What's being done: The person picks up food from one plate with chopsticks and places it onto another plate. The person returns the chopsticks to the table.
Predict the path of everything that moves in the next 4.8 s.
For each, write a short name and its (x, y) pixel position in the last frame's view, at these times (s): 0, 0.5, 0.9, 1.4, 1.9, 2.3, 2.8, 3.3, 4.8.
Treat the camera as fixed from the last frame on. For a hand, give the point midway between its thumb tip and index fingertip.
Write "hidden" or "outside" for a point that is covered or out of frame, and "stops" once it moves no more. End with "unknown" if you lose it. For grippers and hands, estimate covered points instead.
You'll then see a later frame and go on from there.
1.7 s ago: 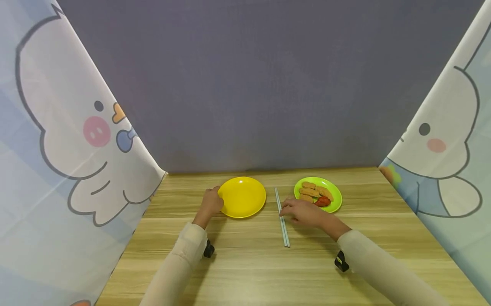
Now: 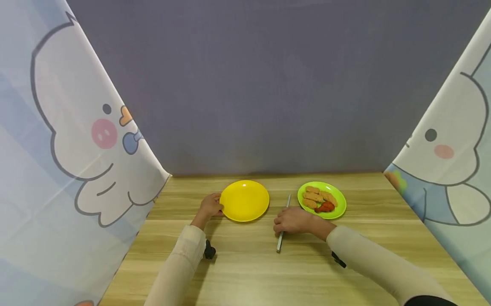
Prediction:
pair of pale chopsticks: (284, 224) (278, 212) (290, 192) (288, 194) (289, 195) (293, 191) (308, 178) (326, 174) (336, 181)
right hand: (280, 236) (278, 214) (288, 194) (287, 192) (288, 200) (290, 197) (302, 177) (321, 170) (336, 175)

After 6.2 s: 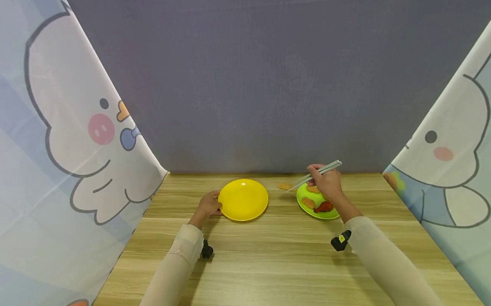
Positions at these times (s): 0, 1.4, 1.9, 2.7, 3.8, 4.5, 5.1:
pair of pale chopsticks: (315, 175) (311, 176) (326, 177) (333, 186) (330, 180) (311, 177) (290, 181)
long golden fried chicken piece: (288, 187) (282, 202) stops
small golden chicken nugget: (309, 203) (309, 203) (309, 203) (309, 203) (305, 196) (286, 192) (267, 194)
right hand: (310, 170) (307, 169) (321, 171) (332, 177) (329, 172) (309, 168) (288, 173)

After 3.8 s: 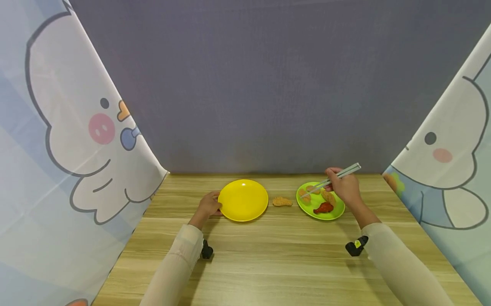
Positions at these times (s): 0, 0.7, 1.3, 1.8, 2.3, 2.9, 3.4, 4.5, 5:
pair of pale chopsticks: (331, 180) (312, 178) (291, 181) (279, 188) (278, 191) (285, 188) (304, 180) (338, 179) (339, 180)
small golden chicken nugget: (305, 196) (286, 193) (267, 195) (257, 202) stops
right hand: (329, 172) (309, 169) (288, 173) (277, 180) (275, 183) (284, 178) (304, 171) (337, 169) (340, 172)

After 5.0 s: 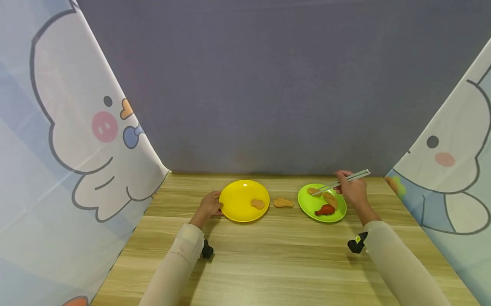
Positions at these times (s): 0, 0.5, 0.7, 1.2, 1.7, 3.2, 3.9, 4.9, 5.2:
pair of pale chopsticks: (341, 182) (340, 182) (342, 181) (337, 178) (323, 177) (283, 185) (283, 185) (331, 180) (342, 183)
small golden chicken nugget: (314, 191) (314, 191) (315, 189) (308, 184) (295, 185) (260, 194) stops
right hand: (342, 174) (342, 174) (343, 173) (337, 169) (322, 168) (280, 177) (280, 177) (329, 172) (344, 174)

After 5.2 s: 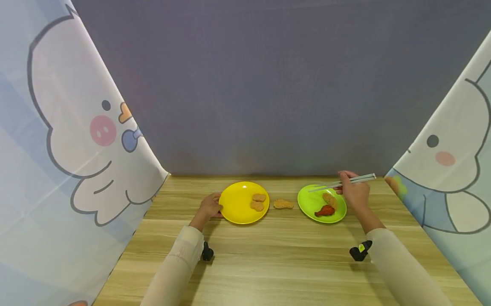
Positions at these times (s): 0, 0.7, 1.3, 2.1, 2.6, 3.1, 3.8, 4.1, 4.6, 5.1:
pair of pale chopsticks: (342, 184) (361, 190) (360, 191) (359, 188) (349, 183) (331, 181) (298, 184) (285, 187) (266, 198) (265, 201)
golden fried chicken wing: (330, 200) (330, 200) (329, 200) (327, 196) (316, 190) (297, 187) (268, 193) (257, 198) (242, 210) (241, 213)
right hand: (343, 174) (365, 179) (365, 181) (363, 178) (353, 173) (332, 172) (300, 175) (286, 178) (267, 189) (263, 193)

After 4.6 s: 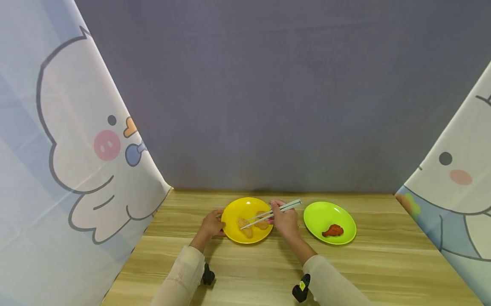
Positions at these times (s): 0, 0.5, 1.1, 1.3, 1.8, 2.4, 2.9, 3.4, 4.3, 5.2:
pair of pale chopsticks: (271, 214) (269, 218) (278, 212) (288, 206) (319, 197) (346, 200) (360, 205) (364, 212) (364, 209) (328, 201)
red chicken drumstick: (334, 231) (334, 231) (334, 231) (334, 231) (334, 231) (334, 231) (334, 231) (334, 231) (328, 222) (296, 213)
right hand: (271, 205) (267, 209) (277, 203) (287, 198) (316, 188) (342, 193) (356, 197) (361, 204) (363, 201) (327, 192)

